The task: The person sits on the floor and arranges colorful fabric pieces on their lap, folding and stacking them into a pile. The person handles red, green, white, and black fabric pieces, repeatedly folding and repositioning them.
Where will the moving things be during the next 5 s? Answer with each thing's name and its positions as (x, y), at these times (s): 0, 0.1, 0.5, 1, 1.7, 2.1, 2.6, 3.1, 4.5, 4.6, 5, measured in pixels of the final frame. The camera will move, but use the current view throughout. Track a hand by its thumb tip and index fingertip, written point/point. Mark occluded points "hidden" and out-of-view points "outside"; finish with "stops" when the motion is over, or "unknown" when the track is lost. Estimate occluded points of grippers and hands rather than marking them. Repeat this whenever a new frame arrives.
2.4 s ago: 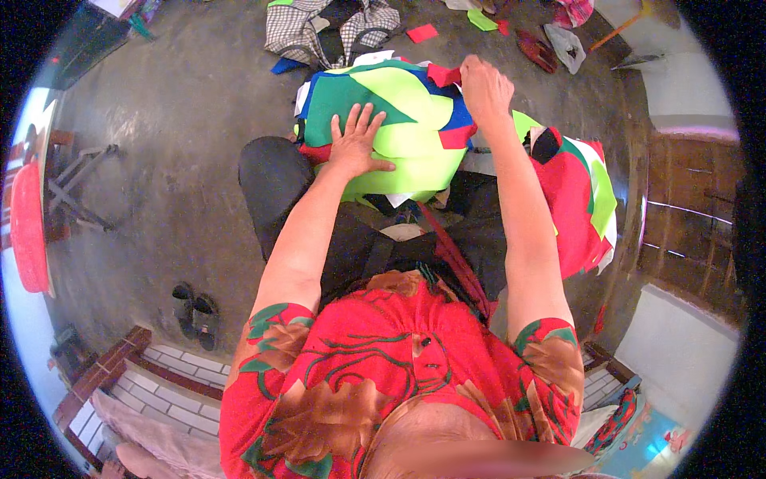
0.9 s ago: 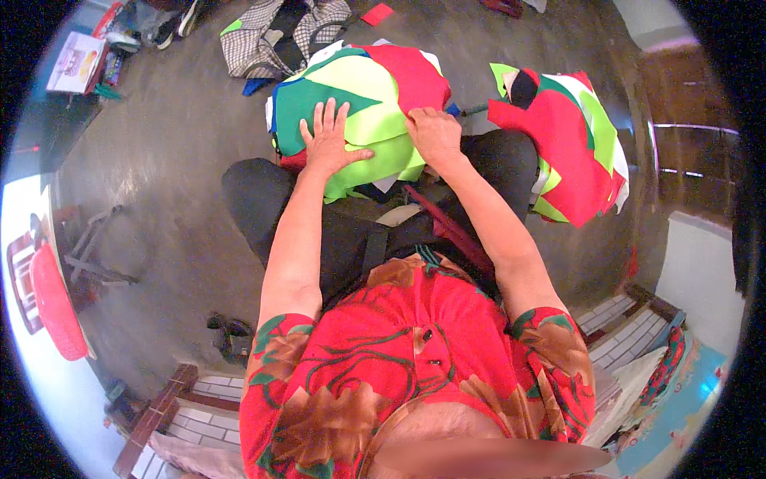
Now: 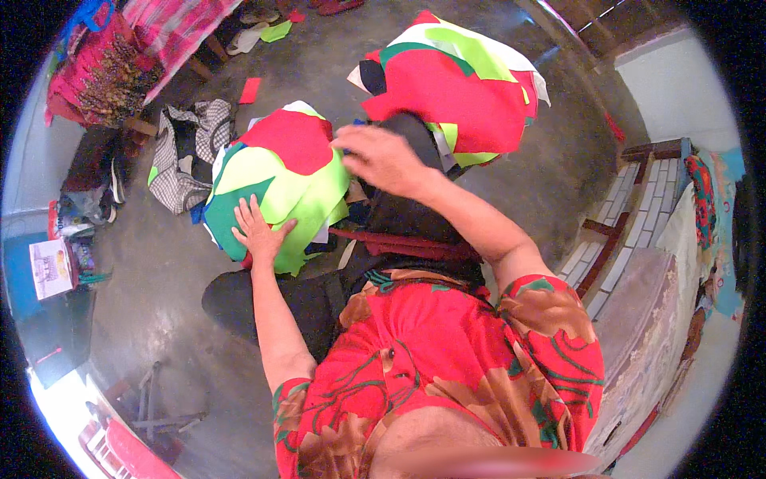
neon green fabric piece: (469, 53) (469, 53) (459, 47) (438, 50) (315, 220) (293, 224) (306, 211) (314, 202) (300, 198) stops
right hand: (348, 162)/(338, 144) (400, 116)/(397, 99) (488, 74)/(499, 65) (467, 34)/(453, 25) (317, 218)/(308, 208) (310, 173)/(305, 186) (311, 182)/(307, 184) (327, 161)/(326, 157) (333, 201)/(311, 182) (334, 204)/(311, 180) (327, 208)/(307, 183)

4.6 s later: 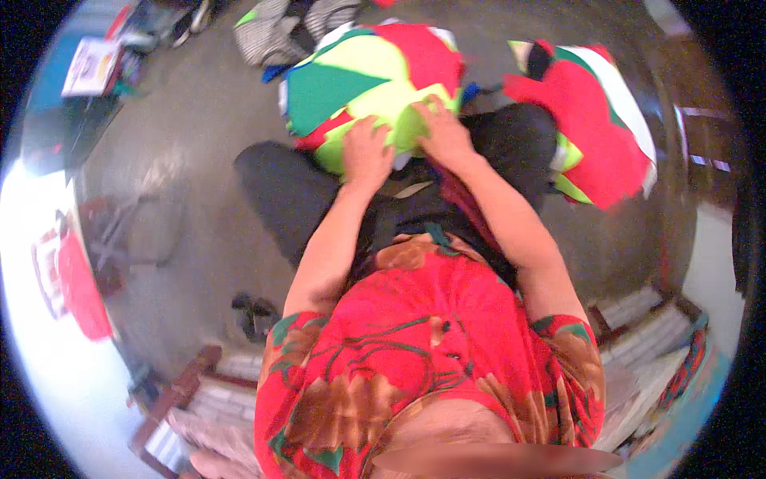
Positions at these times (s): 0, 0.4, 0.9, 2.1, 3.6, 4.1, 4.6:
large red fabric piece: (589, 132) (589, 132) (589, 132) (574, 97) (449, 146) (401, 143) (385, 126)
left hand: (390, 148)/(388, 127) (384, 149)/(382, 127) (382, 149)/(382, 127) (391, 149)/(388, 126) (410, 155)/(398, 134) (367, 143)/(370, 129) (335, 145)/(329, 130)
right hand: (423, 140)/(416, 106) (415, 139)/(412, 106) (543, 128)/(557, 110) (608, 128)/(609, 120) (405, 138)/(405, 132) (424, 132)/(414, 121) (444, 101)/(440, 95)

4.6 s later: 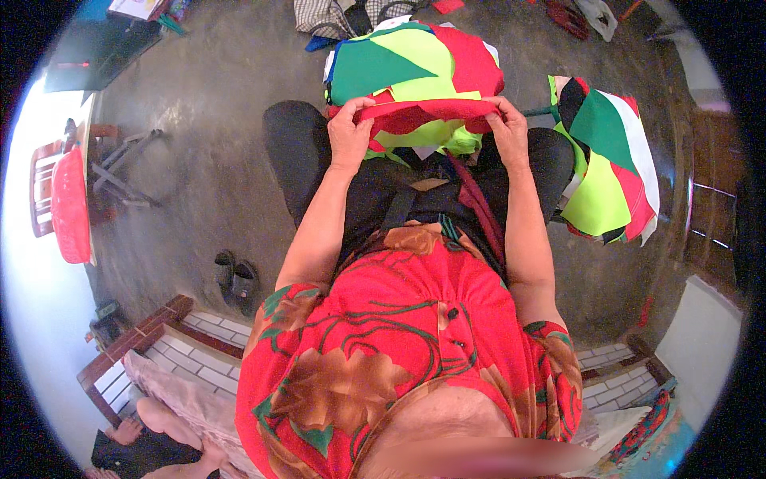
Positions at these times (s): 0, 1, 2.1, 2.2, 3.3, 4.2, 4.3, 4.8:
large red fabric piece: (425, 114) (415, 108) (416, 101) (414, 100) (412, 105) (424, 93) stops
left hand: (370, 119)/(369, 104) (345, 95)/(340, 89) (331, 98)/(331, 94) (330, 96)/(330, 92) (363, 106)/(351, 86) (402, 122)/(397, 88) stops
right hand: (482, 108)/(480, 102) (471, 90)/(481, 72) (479, 106)/(492, 104) (480, 105)/(492, 104) (452, 112)/(461, 82) (434, 117)/(448, 78) (434, 117)/(448, 78) (498, 103)/(512, 70)

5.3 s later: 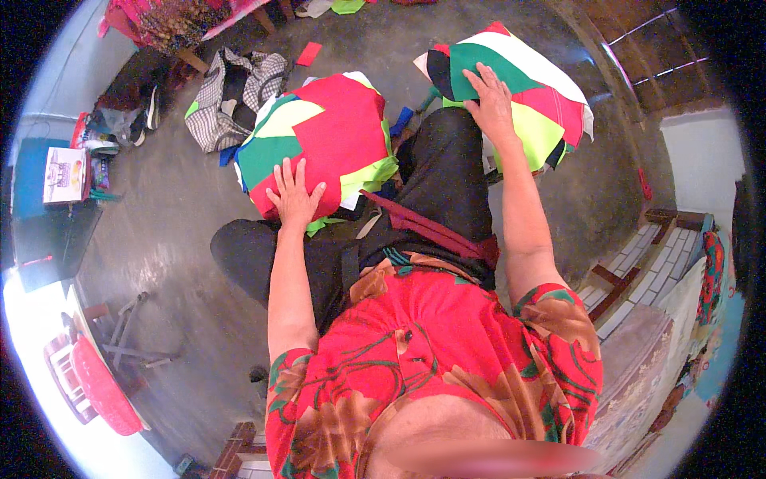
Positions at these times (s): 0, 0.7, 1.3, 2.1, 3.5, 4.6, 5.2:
dark green fabric piece: (475, 69) (448, 46) (317, 195) (267, 161) stops
long white fabric strip: (529, 61) (529, 61) (529, 61) (529, 61) (529, 61) (520, 60) (526, 28)
left hand: (322, 185)/(300, 160) (325, 179)/(302, 156) (329, 190)/(334, 182) (257, 167)/(244, 158) (304, 173)/(290, 149) stops
right hand: (469, 99)/(467, 71) (455, 75)/(454, 65) (344, 197)/(332, 190) (350, 154)/(347, 157) (348, 156)/(344, 156) (510, 72)/(516, 68) (544, 40)/(545, 34)

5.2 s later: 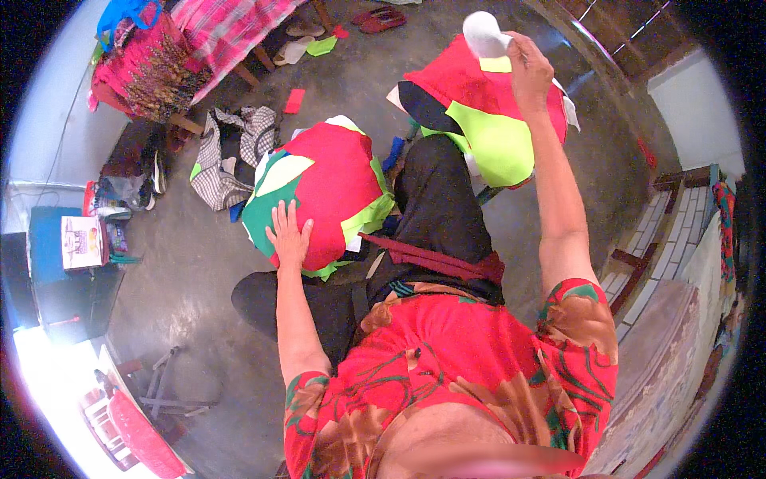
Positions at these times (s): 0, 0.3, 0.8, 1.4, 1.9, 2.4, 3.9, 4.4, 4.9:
long white fabric strip: (485, 36) (380, 151) (337, 218) (338, 200) (321, 223) (294, 227) (295, 169) stops
left hand: (310, 222)/(291, 202) (309, 223)/(291, 206) (308, 231)/(325, 220) (327, 226)/(342, 221) (308, 222)/(309, 212) (258, 229)/(265, 206) (251, 213)/(235, 203) (282, 222)/(270, 205) (284, 226)/(270, 209)
right hand: (504, 45)/(503, 38) (373, 145)/(366, 141) (350, 186)/(345, 180) (345, 188)/(339, 188) (346, 220)/(334, 221) (349, 235)/(337, 228) (366, 166)/(352, 148) (400, 172)/(396, 163) (463, 135)/(482, 108)

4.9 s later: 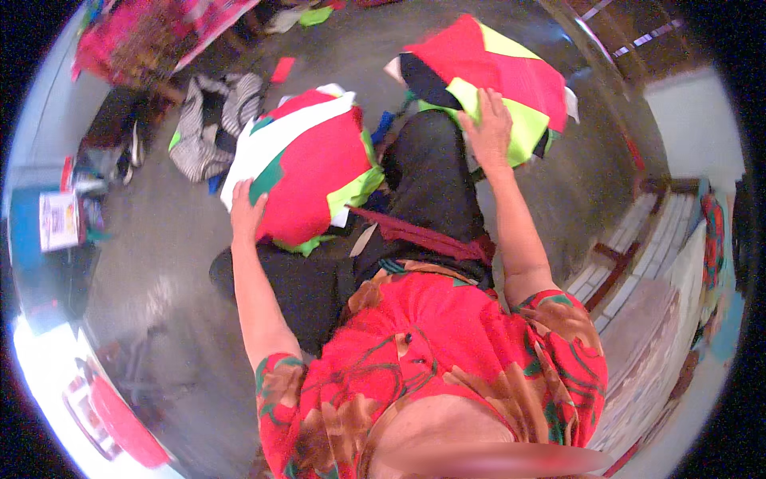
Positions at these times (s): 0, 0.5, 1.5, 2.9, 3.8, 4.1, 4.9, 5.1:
wide neon green fabric piece: (509, 123) (499, 97) (332, 156) (335, 168) stops
small neon green fabric piece: (505, 44) (505, 44) (505, 44) (503, 44) (302, 95) (299, 218) (324, 254) (324, 254)
left hand: (265, 196)/(251, 178) (270, 192)/(256, 173) (269, 193)/(256, 175) (263, 202)/(250, 182) (257, 189)/(246, 180) (253, 189)/(250, 187) (280, 232)/(276, 235) (307, 265)/(303, 262)
right hand: (463, 114)/(486, 89) (511, 90)/(507, 81) (336, 188)/(329, 172) (500, 51)/(502, 47) (309, 90)/(306, 91) (308, 225)/(302, 218) (346, 170)/(330, 145) (309, 178)/(288, 151)

